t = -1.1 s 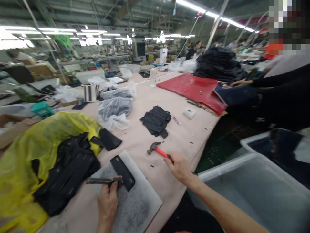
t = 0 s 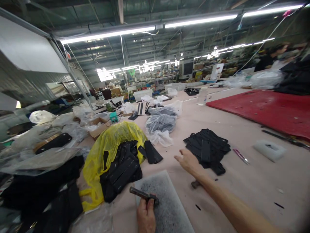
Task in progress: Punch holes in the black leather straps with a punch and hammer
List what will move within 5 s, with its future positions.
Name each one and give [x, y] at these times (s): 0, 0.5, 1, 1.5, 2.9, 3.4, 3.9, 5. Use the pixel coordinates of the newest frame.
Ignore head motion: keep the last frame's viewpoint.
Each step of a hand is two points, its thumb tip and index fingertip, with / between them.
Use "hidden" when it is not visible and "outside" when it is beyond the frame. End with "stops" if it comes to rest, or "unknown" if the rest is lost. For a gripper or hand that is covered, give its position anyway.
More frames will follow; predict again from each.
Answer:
metal hole punch: [144, 195] [142, 196] [140, 196] [141, 198] [164, 191] [165, 188] [165, 189] [164, 191]
claw hammer with red and black handle: [196, 184] [196, 184] [196, 184] [196, 184] [196, 184] [223, 213] [194, 184] [220, 204]
black leather strap: [153, 152] [149, 148] [169, 197] [172, 219] [176, 229] stops
right hand: [176, 156]/[180, 152] [148, 156]/[151, 154] [178, 199]/[170, 186] [179, 221]/[176, 206] [193, 213]/[189, 196] [218, 210]/[223, 217] [196, 185]/[205, 193] [195, 218]/[187, 196]

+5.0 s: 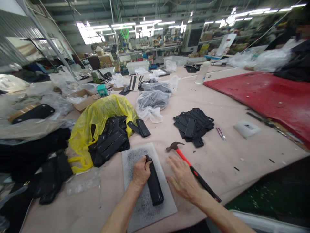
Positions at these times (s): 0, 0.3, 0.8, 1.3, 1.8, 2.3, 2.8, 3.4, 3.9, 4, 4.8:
metal hole punch: [147, 159] [134, 153] [134, 163] [133, 168] [136, 168] [138, 171] [143, 168] [145, 170] [146, 171] [145, 169] [144, 166]
claw hammer with red and black handle: [192, 169] [192, 169] [192, 169] [192, 169] [192, 169] [192, 169] [182, 155] [194, 171] [173, 164] [188, 148] [188, 161]
black leather strap: [154, 183] [152, 179] [144, 162] [141, 161] stops
left hand: [148, 162]/[150, 161] [141, 157]/[143, 156] [142, 166]/[144, 165] [142, 171]/[144, 168] [143, 171]/[145, 168] [144, 172]/[147, 169] [145, 172]/[148, 168] [144, 174]/[147, 172] [145, 174]/[147, 173] [145, 174]/[147, 173] [145, 173]/[147, 170]
right hand: [170, 177]/[167, 162] [159, 206]/[151, 182] [148, 185]/[145, 164] [152, 177]/[148, 162] [151, 177]/[147, 163] [152, 176]/[147, 163] [181, 166]/[180, 158] [193, 178]/[194, 175] [176, 173]/[183, 178] [181, 169]/[184, 173] [184, 158]/[186, 167]

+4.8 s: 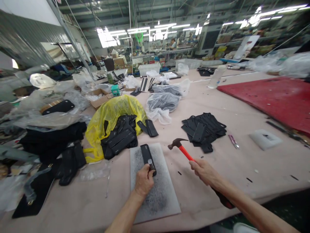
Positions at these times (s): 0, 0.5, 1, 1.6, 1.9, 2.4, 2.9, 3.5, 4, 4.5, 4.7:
metal hole punch: [151, 164] [145, 167] [136, 164] [141, 166] [141, 166] [141, 165] [141, 165] [141, 166] [136, 166] stops
black leather strap: [147, 158] [147, 157] [148, 161] [148, 161] [148, 161] [148, 161] [149, 161] [149, 162] [147, 158] [187, 137] [195, 134]
left hand: [151, 170]/[154, 167] [149, 169]/[151, 166] [142, 167]/[145, 165] [142, 169]/[145, 165] [142, 169]/[145, 165] [142, 169]/[145, 166] [142, 168]/[145, 165] [142, 169]/[145, 165] [141, 168]/[143, 165] stops
right hand: [191, 160]/[193, 169] [156, 169]/[147, 162] [158, 175]/[151, 169] [158, 175]/[154, 177] [156, 175]/[152, 170] [156, 174]/[153, 175] [153, 179]/[151, 176] [192, 183]/[191, 184] [148, 171]/[150, 163] [186, 142]/[189, 142] [179, 132]/[182, 129]

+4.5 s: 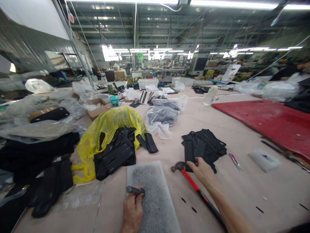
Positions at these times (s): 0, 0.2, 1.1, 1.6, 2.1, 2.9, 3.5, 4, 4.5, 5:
metal hole punch: [135, 190] [135, 190] [135, 189] [113, 203] [132, 182] [142, 180] [143, 181] [150, 180] stops
claw hammer with red and black handle: [198, 190] [198, 190] [198, 190] [198, 190] [198, 190] [198, 190] [198, 190] [198, 190] [198, 190] [201, 196]
black leather strap: [189, 155] [197, 151] stops
black leather strap: [151, 143] [151, 143] [152, 151] [156, 203] [153, 208] [151, 211] [152, 211] [152, 212] [154, 214] [154, 214]
left hand: [140, 193]/[142, 189] [140, 193]/[142, 189] [139, 193]/[142, 188] [124, 204]/[126, 199] [140, 186]/[142, 183] [148, 182]/[149, 181] stops
right hand: [190, 162]/[193, 162] [182, 150]/[185, 146] [164, 156]/[163, 158] [149, 176]/[148, 177] [154, 215]/[153, 191] [151, 228]/[152, 195] [153, 226]/[153, 194] [153, 225]/[153, 195] [174, 232]/[167, 207] [207, 206]/[208, 206]

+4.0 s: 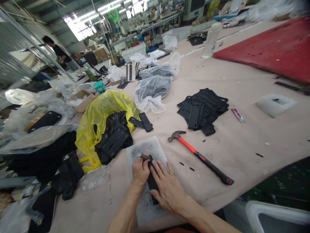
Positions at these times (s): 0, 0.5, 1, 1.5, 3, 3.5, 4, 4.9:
metal hole punch: [146, 157] [144, 156] [145, 156] [146, 157] [146, 157] [125, 158] [126, 165] [136, 167]
claw hammer with red and black handle: [198, 154] [198, 154] [198, 157] [181, 144] [198, 158] stops
black leather strap: [153, 180] [155, 181] [155, 181] [155, 181] [155, 181] [152, 179] [143, 156] [142, 153]
left hand: [146, 159]/[149, 157] [145, 160]/[148, 156] [146, 160]/[148, 157] [146, 161]/[148, 159] [146, 161]/[148, 160] [133, 160]/[135, 157] [135, 167]/[138, 164] [142, 167]/[145, 163]
right hand: [153, 190]/[150, 168] [171, 191]/[164, 174] [203, 165]/[204, 164] [175, 144]/[179, 153] [174, 170]/[171, 156] [158, 208]/[149, 179] [146, 178]/[141, 156] [151, 171]/[145, 153]

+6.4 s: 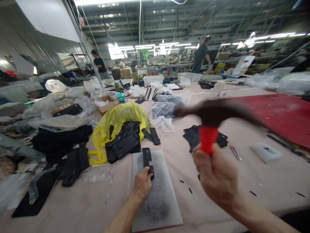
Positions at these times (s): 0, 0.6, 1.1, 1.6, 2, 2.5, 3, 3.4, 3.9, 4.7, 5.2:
metal hole punch: [151, 170] [150, 167] [151, 171] [147, 168] [132, 165] [134, 168] [135, 168] [136, 169] [135, 168] [140, 159] [145, 160]
claw hammer with red and black handle: [207, 146] [210, 148] [194, 176] [194, 180] stops
black leather strap: [147, 161] [147, 161] [147, 161] [148, 159] [148, 163] [158, 152] [191, 140] stops
black leather strap: [155, 136] [155, 136] [155, 136] [155, 136] [155, 136] [155, 136] [155, 136] [155, 134] [161, 173] [154, 183] [154, 183]
left hand: [149, 174]/[152, 172] [149, 174]/[152, 173] [149, 174]/[152, 172] [148, 171]/[150, 168] [138, 167]/[139, 166] [139, 170]/[141, 168] [139, 171]/[141, 168] [139, 171]/[142, 168] [139, 170]/[141, 168] [146, 162]/[148, 161] [151, 162]/[152, 161]
right hand: [195, 154]/[195, 160] [189, 162]/[190, 170] [190, 171]/[191, 177] [156, 175]/[150, 166] [157, 172]/[153, 164] [163, 159]/[163, 153] [173, 138]/[177, 138] [158, 139]/[160, 139] [156, 151]/[156, 151] [156, 193]/[155, 173] [156, 190]/[157, 171]

